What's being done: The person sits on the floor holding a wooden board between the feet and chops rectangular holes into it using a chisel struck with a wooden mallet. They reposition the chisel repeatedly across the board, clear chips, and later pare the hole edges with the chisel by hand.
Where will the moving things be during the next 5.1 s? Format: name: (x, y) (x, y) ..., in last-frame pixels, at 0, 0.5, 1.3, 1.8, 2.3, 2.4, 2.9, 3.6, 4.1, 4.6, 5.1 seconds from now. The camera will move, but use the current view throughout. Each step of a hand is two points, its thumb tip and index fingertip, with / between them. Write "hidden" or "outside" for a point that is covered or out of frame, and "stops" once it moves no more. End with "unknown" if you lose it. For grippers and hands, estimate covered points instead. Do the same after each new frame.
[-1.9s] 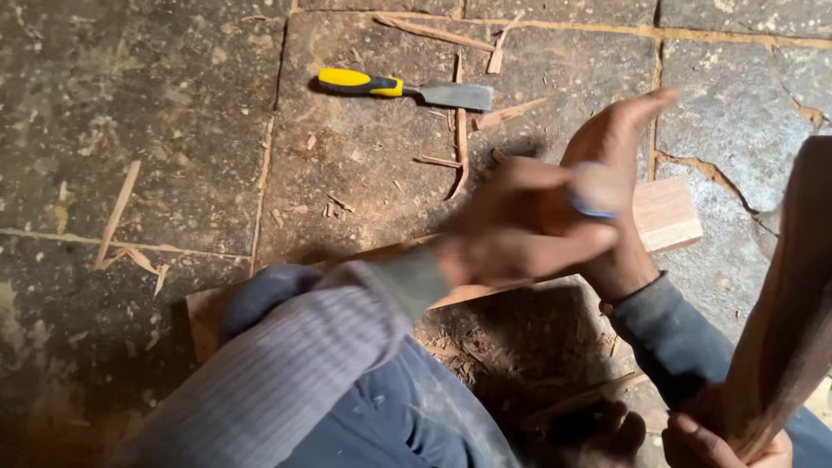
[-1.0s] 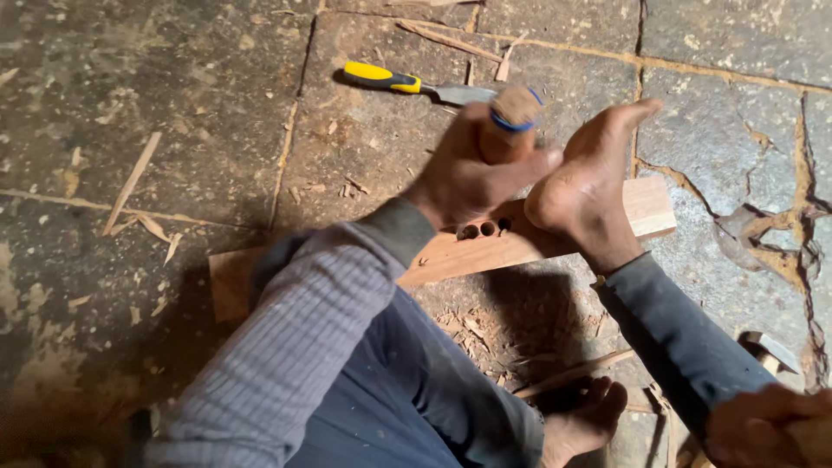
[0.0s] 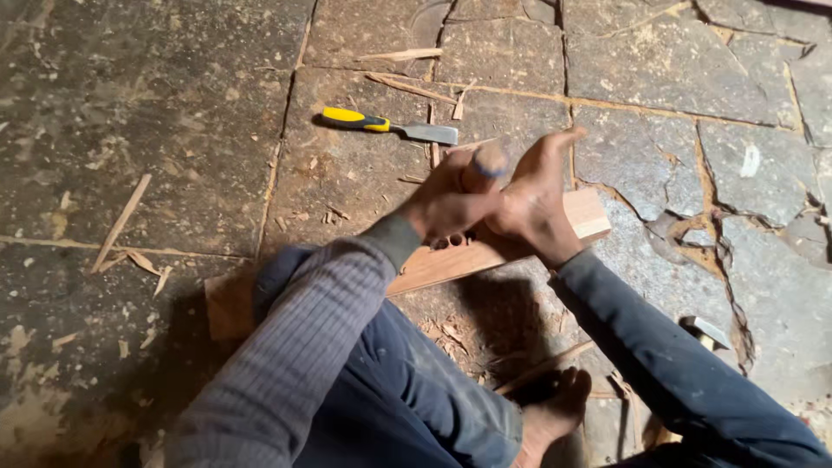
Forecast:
wooden-handled chisel with blue ring: (477, 186) (482, 201) (398, 88) (425, 135) (428, 147) (425, 147) (479, 180) (466, 165) (485, 177) (498, 191) (503, 188)
dark wooden club mallet: (630, 267) (599, 224) (645, 260) (667, 303) (691, 353) (686, 342) (662, 297) (638, 250) (632, 257) (633, 254) (636, 251)
left hand: (505, 207)/(488, 200) (507, 213)/(491, 202) (447, 113)/(423, 125) (462, 142)/(439, 155) (472, 144)/(442, 157) (469, 144)/(438, 158) (506, 212)/(493, 209) (510, 183)/(491, 183) (536, 194)/(515, 190) (538, 215)/(540, 196) (543, 227)/(520, 218)
right hand: (501, 184)/(523, 154) (599, 326)/(595, 311) (521, 172)/(551, 140) (514, 182)/(551, 116) (501, 173)/(555, 130) (519, 164)/(556, 118) (480, 175)/(510, 146) (610, 305)/(608, 320) (616, 307)/(607, 322) stops

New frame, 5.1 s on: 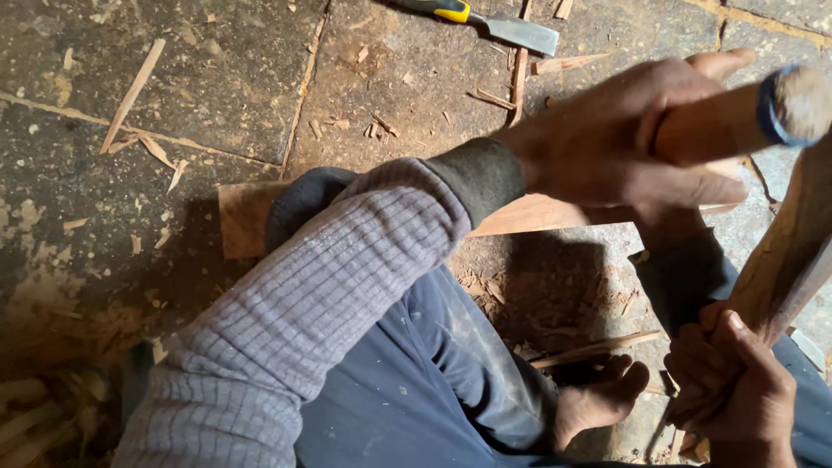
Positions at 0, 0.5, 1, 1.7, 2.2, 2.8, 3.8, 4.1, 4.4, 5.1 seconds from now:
wooden-handled chisel with blue ring: (663, 137) (671, 119) (645, 108) (609, 110) (642, 139) (635, 113) (652, 79) (651, 94) (637, 98) (616, 105)
dark wooden club mallet: (793, 254) hidden hidden (762, 96) (809, 206) outside outside hidden hidden hidden
left hand: (721, 214)/(674, 188) (743, 190)/(698, 162) (709, 170)/(658, 143) (674, 158)/(671, 103) (696, 173)/(672, 157) (712, 168)/(669, 152) (728, 135)/(680, 121) (734, 144)/(670, 129) (707, 146)/(659, 131) (670, 150)/(653, 135)
right hand: (740, 321)/(715, 333) (659, 244)/(688, 240) (594, 159)/(648, 126) (655, 274)/(796, 166) (613, 139)/(677, 87) (817, 305)/(776, 313) (820, 301)/(779, 318) (597, 128)/(627, 127) (598, 130)/(637, 114) (611, 130)/(706, 64)

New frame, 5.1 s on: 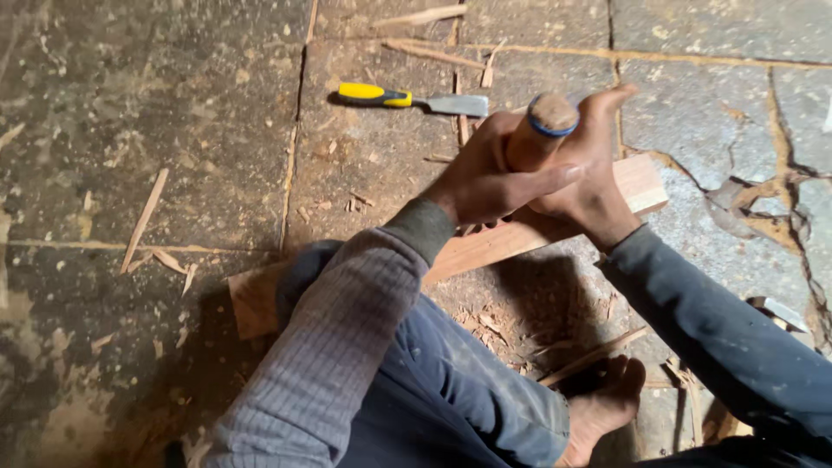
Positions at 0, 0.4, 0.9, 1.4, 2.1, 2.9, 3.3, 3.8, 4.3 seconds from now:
wooden-handled chisel with blue ring: (523, 156) (521, 156) (516, 162) (510, 177) (500, 179) (515, 147) (561, 168) (535, 163) (513, 167)
dark wooden club mallet: hidden hidden outside (602, 201) (733, 325) (744, 326) hidden hidden hidden
left hand: (567, 181)/(556, 171) (569, 180)/(553, 171) (546, 189)/(521, 177) (532, 198)/(538, 183) (545, 186)/(523, 188) (568, 157)/(549, 159) (598, 174)/(591, 168) (578, 170)/(560, 166) (552, 185)/(538, 181)
right hand: (528, 173)/(583, 114) (535, 153)/(577, 103) (555, 177)/(628, 91) (629, 323)/(645, 296) (544, 186)/(599, 137) (544, 165)/(610, 86) (543, 190)/(585, 122) (522, 175)/(612, 98) (531, 193)/(628, 93)

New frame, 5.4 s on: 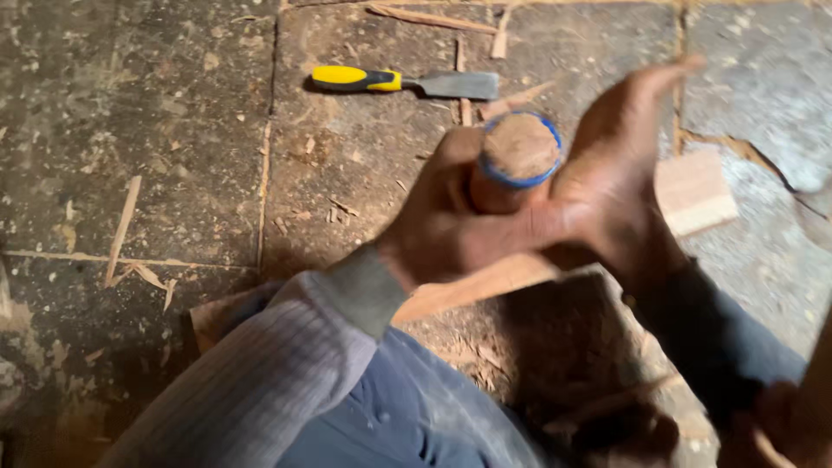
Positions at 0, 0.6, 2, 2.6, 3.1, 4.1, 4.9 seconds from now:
wooden-handled chisel with blue ring: (501, 192) (486, 177) (561, 160) (532, 185) (541, 216) (531, 158) (619, 126)
dark wooden club mallet: (816, 383) hidden hidden hidden (823, 277) (806, 289) hidden
left hand: (586, 233)/(546, 231) (567, 213)/(540, 209) (611, 186)/(585, 190) (577, 209)/(555, 203) (601, 182)/(570, 201) (622, 152)/(560, 184) (728, 136)/(665, 150)
right hand: (608, 151)/(660, 77) (529, 185)/(647, 79) (529, 206)/(621, 84) (539, 217)/(670, 88) (721, 396)/(740, 414) (718, 399)/(728, 414) (552, 184)/(575, 169)

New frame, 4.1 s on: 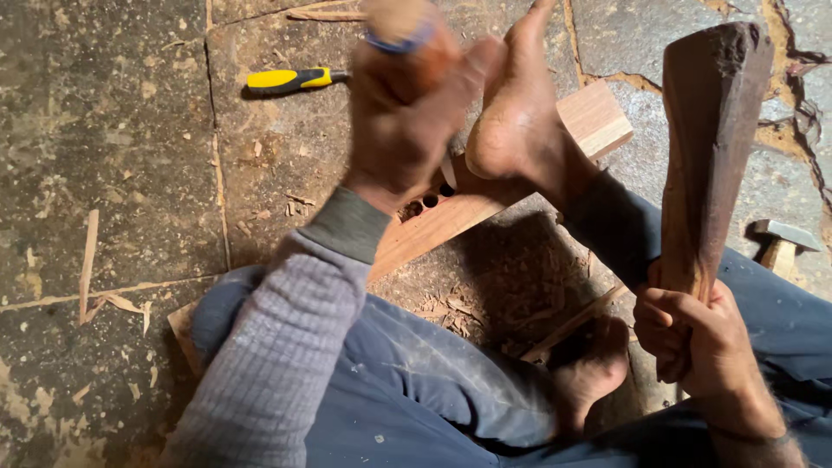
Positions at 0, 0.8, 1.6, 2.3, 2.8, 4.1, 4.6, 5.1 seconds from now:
wooden-handled chisel with blue ring: (419, 85) (485, 56) (502, 90) (492, 104) (493, 103) (497, 100) (486, 99) (482, 101)
dark wooden club mallet: (702, 182) hidden (694, 35) outside hidden hidden outside (600, 115)
left hand: (479, 60)/(452, 106) (567, 40)/(532, 67) (554, 86)/(555, 69) (540, 99)/(531, 85) (542, 98)/(532, 84) (538, 118)/(528, 104) (529, 119)/(518, 105) (521, 120)/(511, 106)
right hand: (656, 294)/(667, 305) (465, 126)/(480, 108) (658, 238)/(691, 175) (610, 187)/(640, 108) (489, 144)/(493, 100) (504, 140)/(511, 96) (456, 128)/(501, 4) (626, 244)/(661, 186)

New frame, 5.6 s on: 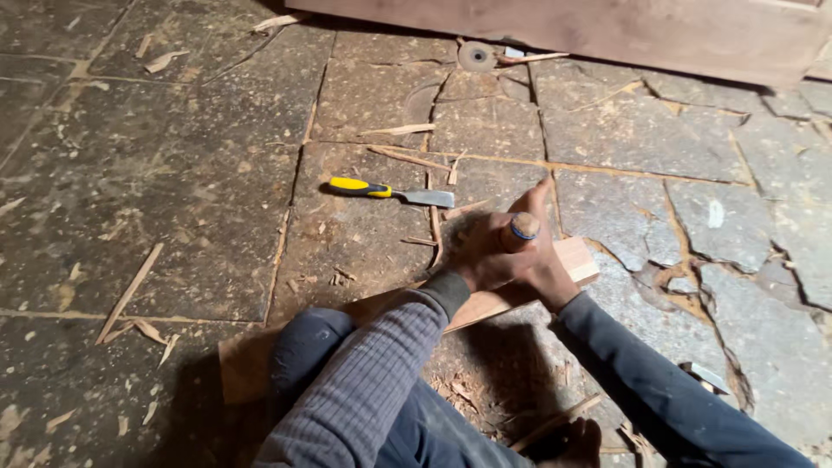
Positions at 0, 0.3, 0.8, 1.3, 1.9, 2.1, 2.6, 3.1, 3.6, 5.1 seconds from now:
wooden-handled chisel with blue ring: (511, 242) (507, 240) (506, 242) (498, 260) (503, 287) (503, 287) (508, 298) (564, 242) (577, 254) (546, 258)
dark wooden club mallet: (578, 251) (577, 242) (572, 325) (570, 377) (580, 314) (688, 314) (640, 308) (639, 311) (630, 326) hidden
left hand: (536, 259)/(527, 248) (527, 257)/(518, 246) (527, 259)/(518, 248) (528, 257)/(515, 265) (365, 237)/(409, 202) (346, 243)/(402, 209) (562, 316)/(530, 320) (613, 265)/(599, 256) (627, 285)/(620, 260) (593, 273)/(562, 272)
right hand: (497, 246)/(537, 183) (581, 303)/(609, 242) (501, 244)/(507, 211) (561, 464)/(568, 443) (577, 405)/(580, 403) (621, 376)/(637, 400) (617, 387)/(620, 383) (620, 373)/(623, 369) (622, 373)/(617, 364) (516, 288)/(526, 287)

